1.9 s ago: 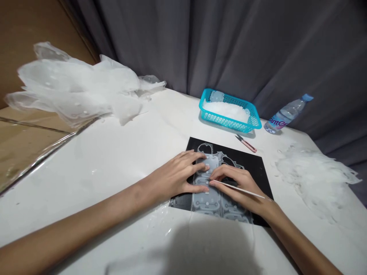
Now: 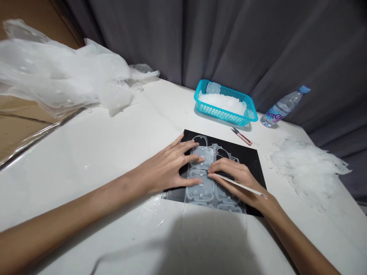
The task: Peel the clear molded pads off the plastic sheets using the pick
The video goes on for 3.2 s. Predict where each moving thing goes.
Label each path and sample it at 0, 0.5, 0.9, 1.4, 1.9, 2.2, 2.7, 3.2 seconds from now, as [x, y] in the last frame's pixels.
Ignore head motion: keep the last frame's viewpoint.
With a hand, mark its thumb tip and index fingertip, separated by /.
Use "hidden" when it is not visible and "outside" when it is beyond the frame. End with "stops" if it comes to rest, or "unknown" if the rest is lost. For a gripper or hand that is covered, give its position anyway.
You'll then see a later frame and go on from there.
flat white pick: [241, 186] [243, 186] [240, 189] [228, 189] [236, 194] [266, 157] [254, 198] [239, 185]
clear molded pad: [203, 157] [203, 157] [203, 157] [203, 157] [203, 156] [228, 145] [206, 158] [205, 158]
left hand: [201, 185]/[203, 161] [201, 184]/[203, 161] [201, 184]/[203, 159] [204, 179]/[200, 154] [206, 168]/[192, 175] [204, 173]/[192, 179] [210, 156]/[205, 161] [209, 155]/[206, 157]
right hand: [214, 177]/[210, 178] [216, 177]/[214, 178] [213, 177]/[210, 179] [205, 173]/[201, 167] [208, 172]/[205, 167] [240, 140]/[235, 143] [220, 175]/[211, 164] [227, 160]/[218, 156]

